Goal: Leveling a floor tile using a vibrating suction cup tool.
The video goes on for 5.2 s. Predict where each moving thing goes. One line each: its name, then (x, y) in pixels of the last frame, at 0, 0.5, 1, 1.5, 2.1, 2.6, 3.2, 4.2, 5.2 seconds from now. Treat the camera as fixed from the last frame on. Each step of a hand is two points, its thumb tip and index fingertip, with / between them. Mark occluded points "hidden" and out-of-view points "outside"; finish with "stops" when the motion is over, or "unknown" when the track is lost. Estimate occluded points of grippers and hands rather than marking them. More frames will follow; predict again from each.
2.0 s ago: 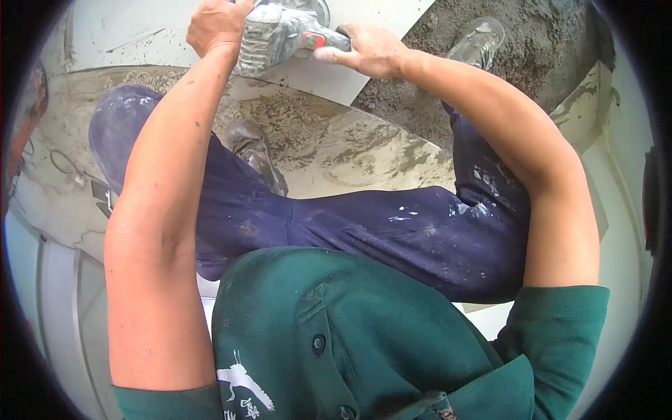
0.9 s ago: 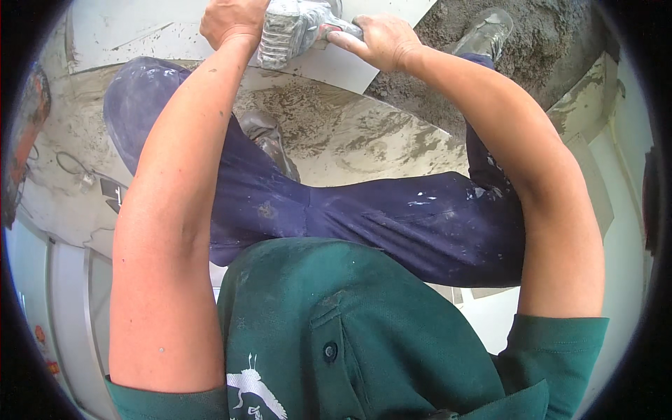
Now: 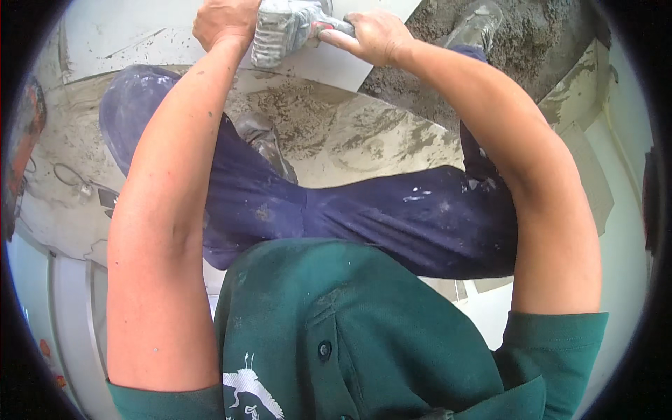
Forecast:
grey vibrating suction cup tool: (291, 22) (285, 23) (285, 23) (286, 21) (297, 15) outside hidden hidden hidden
right hand: (323, 39)/(356, 37) (318, 38)/(353, 38) (316, 39)/(356, 40) (325, 47)/(349, 32) (332, 44)/(351, 33) (320, 25)/(331, 13) unknown

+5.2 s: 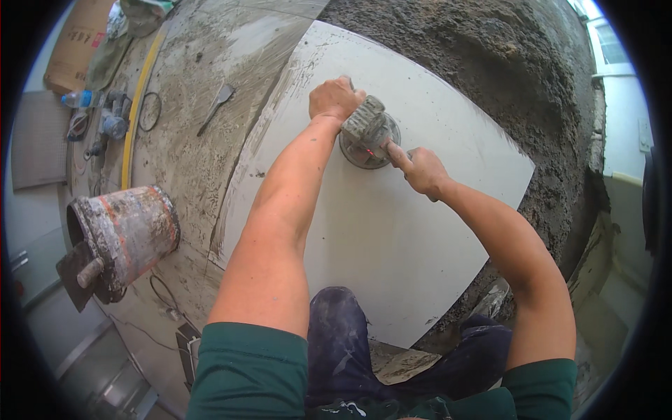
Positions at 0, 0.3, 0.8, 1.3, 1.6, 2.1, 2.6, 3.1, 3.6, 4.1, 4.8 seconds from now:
grey vibrating suction cup tool: (370, 132) (378, 133) (356, 126) (313, 125) (314, 130) (316, 134) (317, 140) (324, 141) (316, 144) (317, 144) (321, 149)
left hand: (359, 92)/(347, 92) (366, 90)/(355, 88) (340, 89)/(325, 84) (297, 89)/(286, 89) (298, 96)/(287, 101) (300, 100)/(288, 103) (298, 105)/(290, 108) (306, 103)/(297, 106) (298, 108)/(291, 109) (297, 108)/(290, 110) (301, 112)/(293, 114)
right hand: (388, 149)/(403, 172) (391, 166)/(417, 174) (380, 164)/(401, 163) (329, 158)/(360, 160) (330, 145)/(359, 166) (332, 154)/(363, 167) (334, 162)/(362, 171) (343, 165)/(365, 169) (332, 167)/(360, 175) (332, 171)/(361, 178) (338, 175)/(363, 180)

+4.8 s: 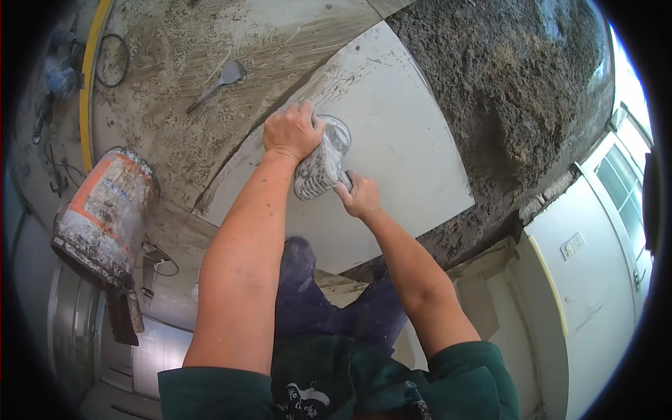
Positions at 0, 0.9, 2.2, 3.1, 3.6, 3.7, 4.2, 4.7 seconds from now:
grey vibrating suction cup tool: (323, 159) (326, 153) (321, 160) (321, 156) (323, 161) (322, 158) (326, 160) (337, 148)
left hand: (316, 119)/(306, 115) (322, 116)/(311, 111) (314, 118)/(307, 114) (315, 115)/(308, 110) (317, 120)/(311, 114) (317, 117)/(310, 111) (322, 119)/(316, 115) (335, 111)/(323, 96)

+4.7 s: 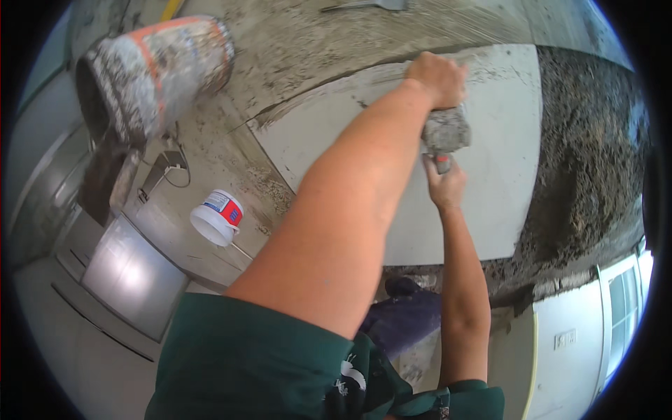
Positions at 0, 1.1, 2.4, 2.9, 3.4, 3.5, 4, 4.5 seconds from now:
grey vibrating suction cup tool: (445, 130) (346, 128) (344, 132) (340, 132) (349, 133) (351, 136) (348, 131) (350, 129)
left hand: (463, 94)/(456, 77) (334, 91)/(331, 84) (337, 92)/(332, 86) (335, 93)/(329, 86) (338, 92)/(333, 84) (341, 92)/(335, 85) (339, 87)/(334, 79) (335, 87)/(335, 85)
right hand: (426, 156)/(436, 158) (350, 163)/(368, 164) (353, 153)/(364, 164) (348, 155)/(363, 167) (356, 154)/(365, 165) (357, 155)/(367, 166) (352, 153)/(368, 163) (355, 149)/(364, 163)

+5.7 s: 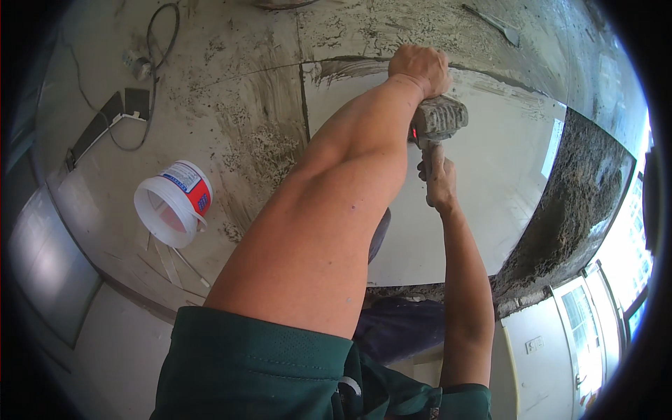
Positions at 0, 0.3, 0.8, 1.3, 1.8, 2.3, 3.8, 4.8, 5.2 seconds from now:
grey vibrating suction cup tool: (435, 121) (424, 119) (422, 119) (418, 115) (417, 114) (417, 113) (359, 126) (376, 118) (383, 120)
left hand: (446, 74)/(436, 68) (443, 74)/(430, 64) (442, 73)/(429, 63) (439, 72)/(425, 62) (441, 72)/(427, 61) (439, 71)/(426, 60) (396, 38)/(381, 27) (384, 68)/(371, 61) (382, 65)/(378, 63)
right hand: (438, 143)/(420, 162) (430, 142)/(417, 161) (427, 144)/(419, 163) (423, 141)/(417, 163) (422, 141)/(417, 163) (422, 138)/(416, 164) (365, 176)/(376, 155) (381, 144)/(384, 163) (387, 142)/(388, 164)

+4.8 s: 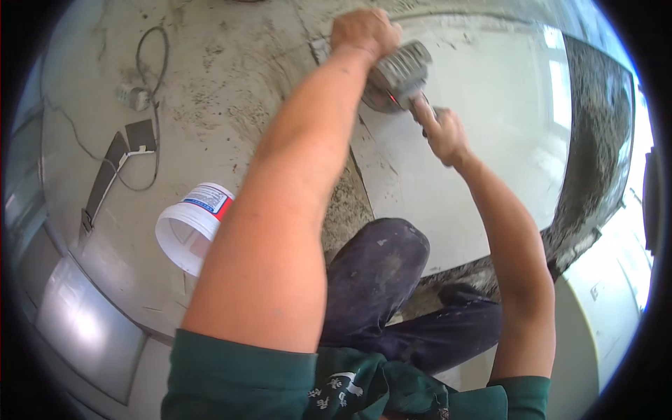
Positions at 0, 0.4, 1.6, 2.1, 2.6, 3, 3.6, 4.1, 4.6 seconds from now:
grey vibrating suction cup tool: (397, 79) (405, 78) (391, 102) (397, 135) (409, 159) (407, 162) (407, 164) (403, 166) (398, 164)
left hand: (388, 27)/(372, 26) (386, 23)/(380, 26) outside (403, 68)/(381, 60) (419, 115)/(403, 109) (416, 115)/(400, 108) (414, 108)/(398, 100) (414, 111)/(396, 103) (410, 107)/(391, 99)
right hand: (413, 101)/(419, 126) (417, 98)/(422, 126) (408, 122)/(425, 125) (422, 173)/(433, 173) (421, 190)/(422, 201) stops

